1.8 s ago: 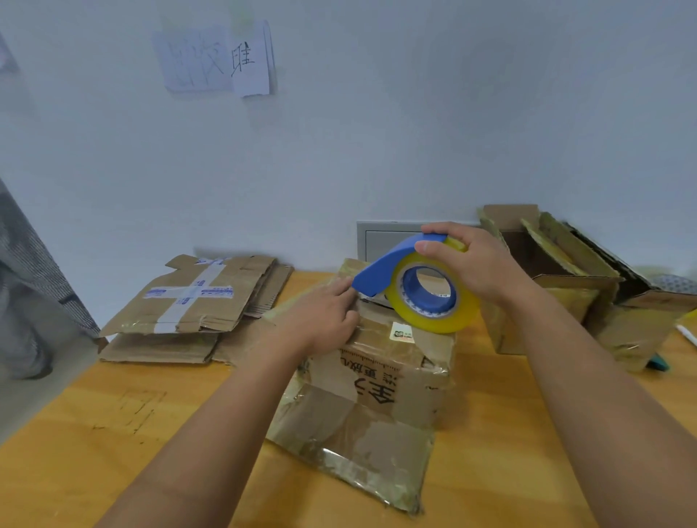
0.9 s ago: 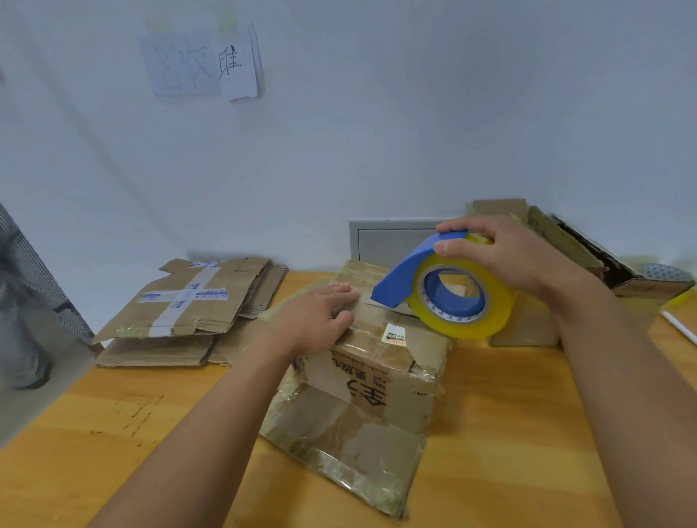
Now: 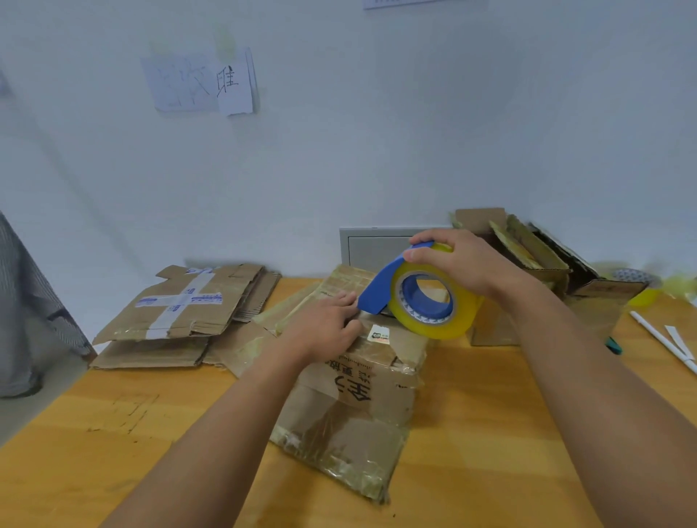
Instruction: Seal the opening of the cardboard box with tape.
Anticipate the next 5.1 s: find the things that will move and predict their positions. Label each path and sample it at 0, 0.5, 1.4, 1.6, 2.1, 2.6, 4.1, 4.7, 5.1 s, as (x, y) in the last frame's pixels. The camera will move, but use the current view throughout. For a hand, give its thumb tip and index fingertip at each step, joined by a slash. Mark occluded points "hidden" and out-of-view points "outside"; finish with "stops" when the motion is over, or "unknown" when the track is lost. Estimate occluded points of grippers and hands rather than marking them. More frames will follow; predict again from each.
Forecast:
blue tape dispenser with yellowish tape roll: (425, 292) (462, 313) (466, 315) (475, 319) (497, 341) (494, 355) (534, 387) (532, 395) (503, 391)
taped cardboard box with black print and white labels: (346, 361) (348, 359) (354, 359) (354, 360) (352, 355) (354, 352) (370, 352) stops
left hand: (357, 318)/(366, 302) (361, 320)/(375, 302) (427, 358)/(411, 307) (424, 357)/(406, 305) (436, 365)/(421, 309) (431, 361)/(432, 311) (435, 344)/(448, 328) (441, 344)/(443, 335) (430, 337)/(445, 324)
right hand: (407, 250)/(407, 243) (452, 274)/(444, 260) (469, 272)/(461, 259) (478, 282)/(470, 263) (516, 317)/(503, 293) (514, 338)/(510, 307) (551, 364)/(537, 329) (524, 366)/(508, 336) (491, 359)/(477, 337)

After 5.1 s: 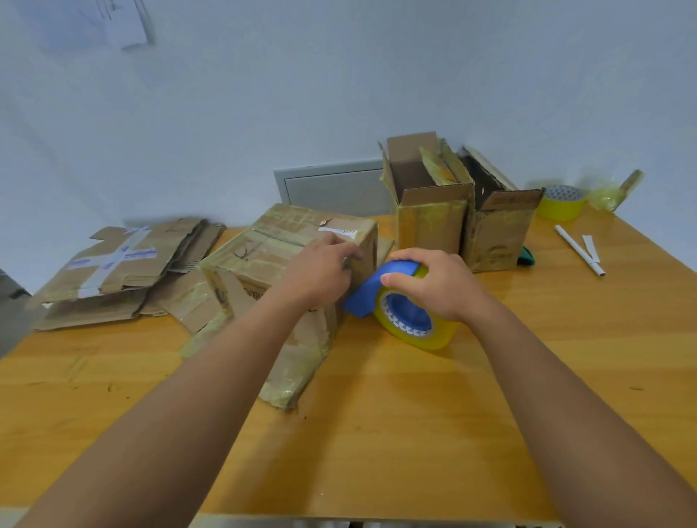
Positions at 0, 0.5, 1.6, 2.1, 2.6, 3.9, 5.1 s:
blue tape dispenser with yellowish tape roll: (403, 304) (428, 300) (401, 270) (399, 248) (404, 220) (319, 229) (320, 241)
taped cardboard box with black print and white labels: (291, 282) (291, 282) (275, 282) (275, 281) (299, 278) stops
left hand: (346, 265)/(362, 252) (343, 269)/(351, 245) (321, 277)/(318, 257) (318, 278)/(319, 255) (324, 304)/(344, 259) (291, 298)/(298, 271) (275, 284)/(288, 270)
right hand: (386, 275)/(385, 259) (427, 275)/(433, 251) (409, 250)/(422, 218) (412, 224)/(429, 197) (422, 193)/(443, 162) (325, 200)/(345, 174) (340, 205)/(330, 181)

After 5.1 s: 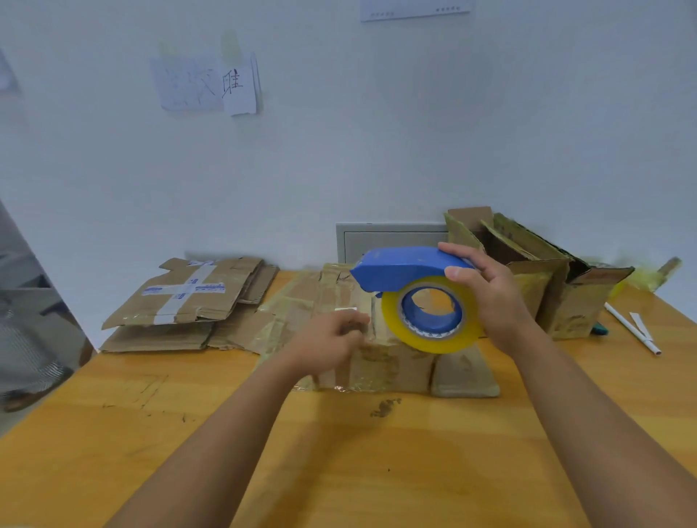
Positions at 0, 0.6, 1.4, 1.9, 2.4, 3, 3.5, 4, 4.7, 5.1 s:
blue tape dispenser with yellowish tape roll: (425, 297) (431, 297) (442, 291) (464, 318) (463, 325) (460, 323) (460, 324) (459, 322) (496, 338) (501, 340)
left hand: (364, 331)/(371, 319) (374, 286)/(378, 293) (322, 287)/(326, 288) (308, 323)/(306, 333) (305, 325)/(302, 342) (307, 323)/(276, 325) (374, 357)/(351, 345) (379, 346)/(366, 343) (409, 352)/(408, 331) (412, 342)/(404, 334)
right hand: (450, 269)/(437, 247) (461, 271)/(446, 248) (455, 262)/(437, 234) (460, 286)/(442, 263) (456, 290)/(440, 270) (453, 288)/(436, 269) (451, 287)/(436, 270) (448, 290)/(433, 270) (507, 309)/(485, 287) (519, 321)/(492, 290)

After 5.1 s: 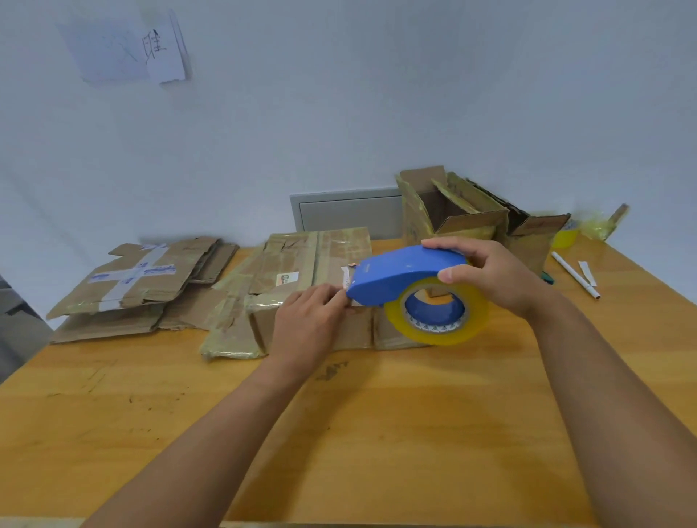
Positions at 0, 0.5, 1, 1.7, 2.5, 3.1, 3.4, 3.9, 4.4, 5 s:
blue tape dispenser with yellowish tape roll: (426, 294) (448, 310) (452, 307) (451, 306) (431, 308) stops
left hand: (350, 304)/(344, 298) (375, 315)/(357, 298) (365, 319)/(355, 299) (365, 321)/(363, 283) (378, 305)/(362, 302) (368, 311)/(360, 299) (360, 310)/(361, 295) (361, 309)/(352, 286) (367, 297)/(356, 287) (360, 308)/(349, 294)
right hand: (441, 273)/(418, 245) (470, 293)/(444, 265) (467, 296)/(451, 260) (438, 278)/(422, 262) (422, 296)/(449, 272) (439, 311)/(457, 283) stops

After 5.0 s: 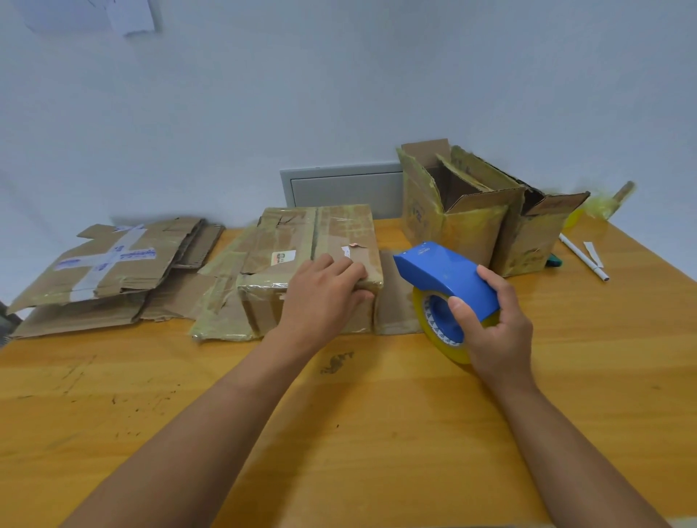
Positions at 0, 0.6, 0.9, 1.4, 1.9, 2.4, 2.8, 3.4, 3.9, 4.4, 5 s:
blue tape dispenser with yellowish tape roll: (448, 298) (449, 301) (442, 300) (419, 284) (420, 286) (420, 285) (420, 284) (421, 286) (374, 220) (324, 232) (325, 231)
left hand: (367, 296)/(354, 281) (363, 283)/(359, 276) (360, 281)/(358, 270) (353, 277)/(356, 270) (342, 289)/(342, 279) (337, 287)/(328, 280) (321, 289)/(320, 268) (302, 292)/(306, 277) (295, 289)/(288, 285) (282, 295)/(275, 284) (262, 301)/(263, 283)
right hand: (460, 300)/(477, 269) (461, 302)/(478, 270) (452, 304)/(471, 272) (412, 280)/(445, 258) (411, 289)/(449, 265) (414, 290)/(450, 266) (416, 290)/(449, 262) (416, 291)/(449, 264) (375, 225)/(416, 186) (323, 224)/(356, 187) (324, 214)/(350, 183)

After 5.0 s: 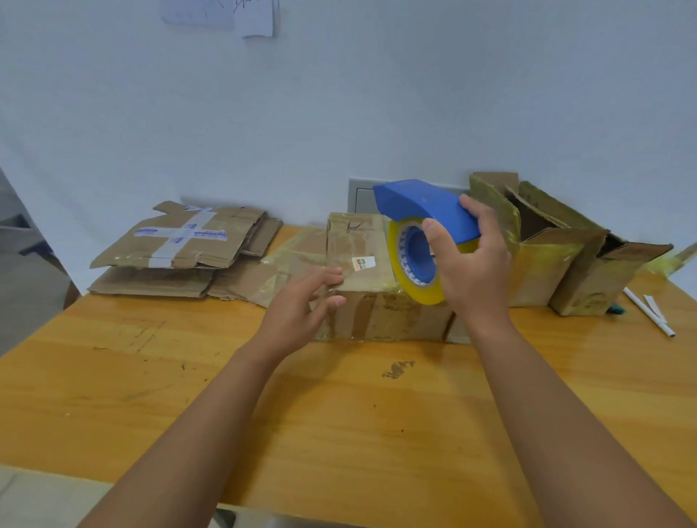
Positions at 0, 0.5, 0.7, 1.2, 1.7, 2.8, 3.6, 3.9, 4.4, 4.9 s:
blue tape dispenser with yellowish tape roll: (428, 238) (427, 239) (428, 239) (427, 239) (426, 238) (425, 241) (514, 248) (529, 243) (533, 239) (516, 255)
taped cardboard box with black print and white labels: (387, 278) (386, 277) (386, 277) (386, 277) (385, 278) (388, 280) (396, 279) (395, 280) (379, 314) (351, 329)
left hand: (344, 295)/(343, 279) (328, 294)/(334, 272) (321, 296)/(324, 297) (323, 294)/(328, 290) (340, 320)/(317, 270) (355, 307)/(315, 271) (468, 301)/(411, 274) (477, 294)/(422, 270) (393, 345)/(387, 294) (300, 323)/(331, 290)
right hand: (435, 222)/(459, 198) (436, 219)/(459, 198) (437, 218)/(460, 197) (436, 219)/(460, 197) (434, 215)/(458, 195) (431, 221)/(459, 201) (524, 228)/(559, 202) (539, 223)/(578, 195) (553, 213)/(582, 183) (536, 234)/(562, 200)

